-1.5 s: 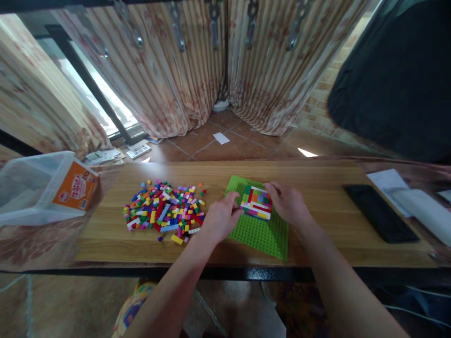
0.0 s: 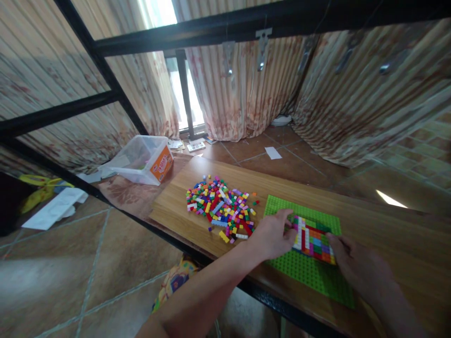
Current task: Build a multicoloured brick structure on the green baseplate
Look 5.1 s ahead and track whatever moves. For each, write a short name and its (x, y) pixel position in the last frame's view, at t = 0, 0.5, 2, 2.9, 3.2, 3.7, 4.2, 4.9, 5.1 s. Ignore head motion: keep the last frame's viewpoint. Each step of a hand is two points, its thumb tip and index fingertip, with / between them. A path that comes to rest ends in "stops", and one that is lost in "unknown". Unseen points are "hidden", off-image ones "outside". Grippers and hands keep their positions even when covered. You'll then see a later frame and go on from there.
long light blue brick: (217, 207) hidden (304, 216) (306, 217) (306, 216) (306, 218) (305, 217) (306, 217) (309, 216)
left hand: (295, 233)/(296, 214) (221, 203)/(219, 203) (299, 218)/(306, 216) (294, 211)/(300, 205) (297, 211)/(300, 207) (299, 213)/(302, 209) (297, 212)/(302, 214) (298, 210)/(301, 218) (300, 210)/(304, 217)
right hand: (327, 237)/(328, 246) (328, 235)/(331, 248) (318, 219)/(307, 210) (314, 221)/(305, 217) (313, 220)/(304, 217) (313, 221)/(305, 216) (314, 218)/(303, 219) (316, 214)/(305, 220) (323, 214)/(312, 220)

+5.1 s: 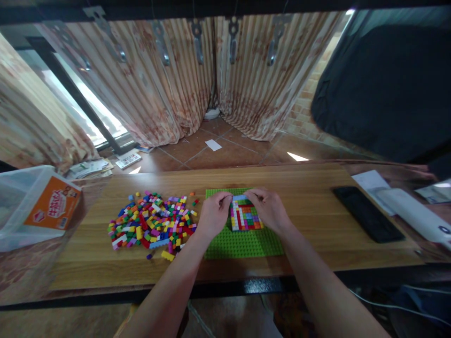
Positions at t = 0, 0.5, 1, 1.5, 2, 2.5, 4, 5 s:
left hand: (230, 197)/(236, 201) (232, 197)/(238, 202) (236, 197)/(238, 206) (235, 198)/(238, 205) (188, 189)/(194, 184) (192, 193)/(196, 194) (226, 198)/(230, 200) (228, 205)/(234, 204)
right hand: (246, 193)/(242, 200) (249, 196)/(244, 201) (249, 197)/(244, 203) (248, 197)/(243, 203) (266, 189)/(259, 194) (265, 189)/(259, 196) (262, 194)/(261, 196) (256, 198)/(252, 201)

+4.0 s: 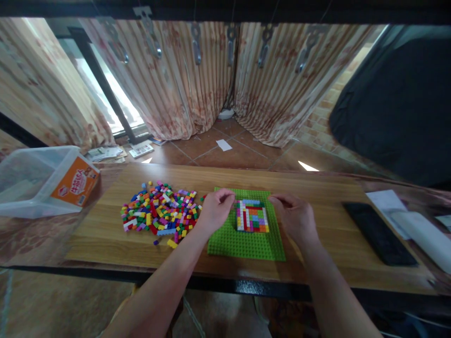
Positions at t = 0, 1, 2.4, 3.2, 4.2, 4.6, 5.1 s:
small red brick: hidden (205, 198) (205, 198) (205, 200) (248, 206) (282, 194) (273, 197)
left hand: (234, 197)/(238, 200) (235, 204)/(241, 204) (237, 206)/(240, 206) (201, 202)/(204, 202) (246, 213)/(247, 208) (235, 203)/(242, 202) (234, 204)/(240, 203)
right hand: (271, 197)/(269, 199) (264, 201)/(259, 204) (261, 204)/(261, 203) (267, 201)/(264, 202) (252, 210)/(252, 211) (282, 194)/(283, 193) (270, 199)/(272, 200)

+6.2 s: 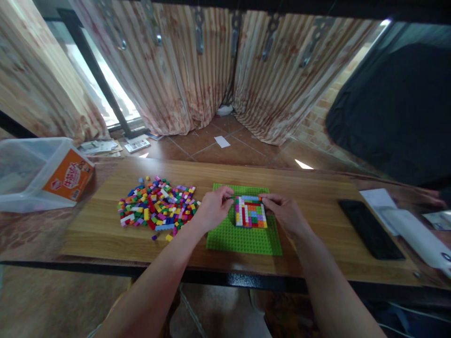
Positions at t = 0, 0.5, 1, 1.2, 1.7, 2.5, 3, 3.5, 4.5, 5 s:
small yellow brick: hidden hidden hidden hidden hidden hidden (200, 205) (211, 203) (232, 199) (235, 197)
left hand: (230, 200)/(234, 196) (234, 197)/(240, 197) (237, 198)/(244, 186) (238, 199)/(246, 184) (238, 198)/(248, 184) (220, 192)/(227, 175) (196, 203)/(201, 204) (204, 198)/(207, 199) (232, 201)/(235, 203) (235, 199)/(236, 199)

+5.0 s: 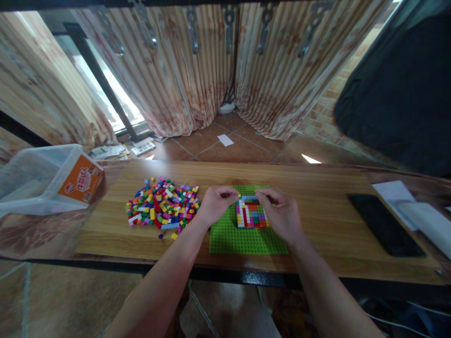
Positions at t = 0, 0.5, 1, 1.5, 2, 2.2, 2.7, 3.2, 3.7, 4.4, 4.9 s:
small white brick: hidden hidden hidden hidden hidden hidden (230, 191) (237, 195) (244, 198) (263, 190) (258, 194)
left hand: (238, 197)/(239, 197) (234, 198)/(237, 201) (235, 198)/(239, 201) (235, 199)/(239, 201) (234, 200)/(240, 201) (235, 200)/(240, 201) (229, 191)/(230, 197) (240, 199)/(237, 197) (247, 200)/(244, 199) (237, 198)/(243, 198) (238, 198)/(244, 201)
right hand: (259, 194)/(253, 195) (258, 195)/(253, 196) (257, 196)/(252, 196) (243, 203)/(236, 198) (242, 202)/(236, 199) (241, 202)/(235, 199) (259, 195)/(253, 190) (253, 198)/(246, 194) (247, 200)/(242, 198) (266, 191)/(263, 191) (260, 195)/(257, 196)

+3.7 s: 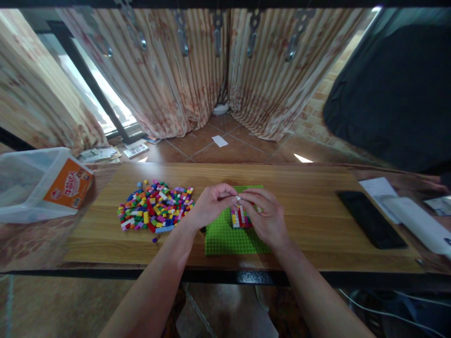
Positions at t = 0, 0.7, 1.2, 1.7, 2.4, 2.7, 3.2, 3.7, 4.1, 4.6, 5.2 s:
small white brick: (238, 199) (257, 190) (252, 195) (237, 200) (238, 204) hidden hidden hidden hidden (237, 203) hidden
left hand: (241, 200)/(238, 200) (232, 199)/(237, 199) (232, 199)/(238, 201) (233, 201)/(240, 203) (235, 200)/(240, 203) (236, 200)/(240, 204) (237, 199)/(242, 202) (189, 208)/(197, 206) (193, 204)/(198, 206) (225, 203)/(228, 205) (233, 201)/(233, 204)
right hand: (241, 201)/(236, 199) (260, 191)/(257, 191) (254, 195)/(251, 196) (239, 202)/(237, 201) (238, 202)/(237, 200) (238, 203)/(238, 201) (238, 202)/(239, 199) (251, 197)/(250, 195) (249, 198)/(247, 200) (254, 194)/(251, 196) (253, 195)/(248, 197)

